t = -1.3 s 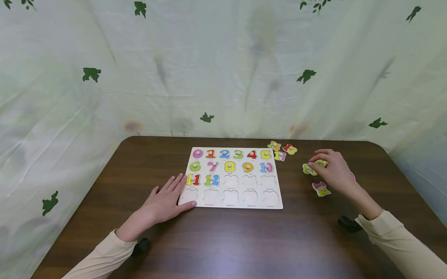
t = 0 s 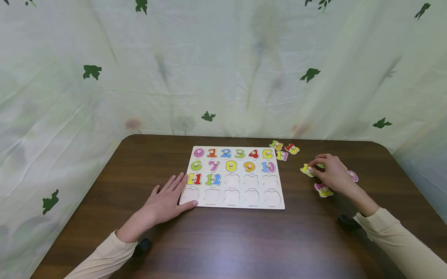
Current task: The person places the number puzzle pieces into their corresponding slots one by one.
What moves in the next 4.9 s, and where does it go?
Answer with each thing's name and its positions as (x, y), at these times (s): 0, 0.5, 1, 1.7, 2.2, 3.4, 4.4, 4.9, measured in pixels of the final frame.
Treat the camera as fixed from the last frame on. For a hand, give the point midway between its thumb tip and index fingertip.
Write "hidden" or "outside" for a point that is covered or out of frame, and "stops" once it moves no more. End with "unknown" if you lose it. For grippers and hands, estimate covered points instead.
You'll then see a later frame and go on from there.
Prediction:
yellow and green number 13 piece: (307, 170) (307, 169) (292, 169) (255, 176) (235, 178) (232, 180) stops
right hand: (303, 169) (301, 169) (286, 169) (249, 177) (230, 178) (249, 168) (291, 164) (311, 177)

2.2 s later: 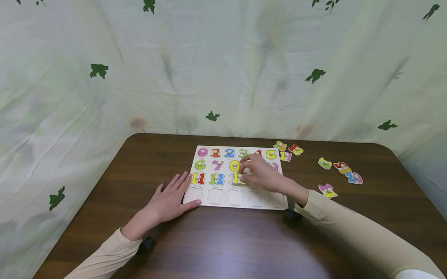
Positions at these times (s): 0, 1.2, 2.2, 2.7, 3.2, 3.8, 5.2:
pink and yellow number 14 piece: (328, 191) (328, 191) (328, 191) (328, 191) (328, 191) (320, 186) (254, 180)
right hand: (233, 177) (253, 168) (295, 165) (315, 178) (322, 191) (313, 187) (250, 180)

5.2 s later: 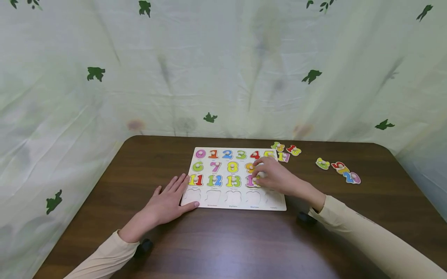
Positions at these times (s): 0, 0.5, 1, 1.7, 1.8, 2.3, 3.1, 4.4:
yellow and red number 15 piece: (340, 166) (340, 166) (340, 166) (340, 166) (340, 166) (340, 167) (340, 168) (318, 167)
right hand: (248, 181) (247, 181) (261, 171) (284, 147) (289, 146) (303, 148) (332, 166) (312, 169)

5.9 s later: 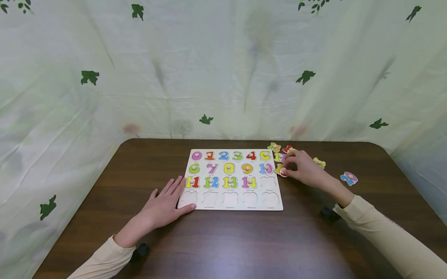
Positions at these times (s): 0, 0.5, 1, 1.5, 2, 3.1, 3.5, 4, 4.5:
yellow and red number 15 piece: (281, 170) (267, 181) stops
green and orange number 16 piece: (274, 147) (274, 147) (274, 147) (274, 147) (274, 147) (275, 144) (265, 153) (239, 174) (208, 191)
right hand: (277, 171) (264, 182) (262, 183) (266, 173) (273, 149) (270, 145) (259, 153) (233, 176) (202, 193)

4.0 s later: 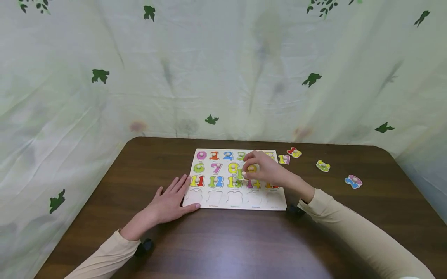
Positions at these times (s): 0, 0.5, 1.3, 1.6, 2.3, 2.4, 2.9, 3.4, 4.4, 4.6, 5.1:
green and orange number 16 piece: (244, 174) (212, 190) (193, 197) stops
yellow and pink number 17 piece: (284, 160) (284, 160) (284, 160) (284, 160) (284, 160) (284, 160) (284, 160) (284, 159) (270, 167) (258, 177) (227, 189)
right hand: (237, 176) (206, 192) (187, 197) (188, 197) (222, 179) (231, 177) (270, 165) (280, 158) (263, 168) (251, 177) (222, 190)

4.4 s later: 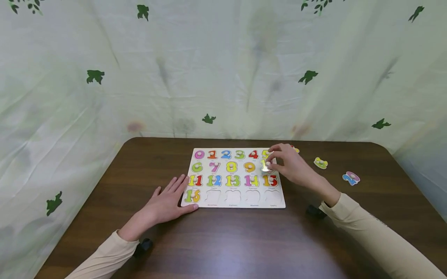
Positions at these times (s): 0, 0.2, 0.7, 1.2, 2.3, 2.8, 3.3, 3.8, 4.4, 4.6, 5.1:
yellow and pink number 17 piece: (267, 165) (255, 175) (225, 188) (213, 195) stops
red and yellow number 18 piece: (297, 150) (297, 150) (297, 150) (297, 150) (297, 150) (297, 150) (292, 150) (291, 150) (283, 151) (277, 157) (251, 181)
right hand: (261, 166) (249, 176) (220, 189) (208, 195) (242, 174) (278, 160) (289, 149) (287, 150) (280, 152) (272, 157) (246, 182)

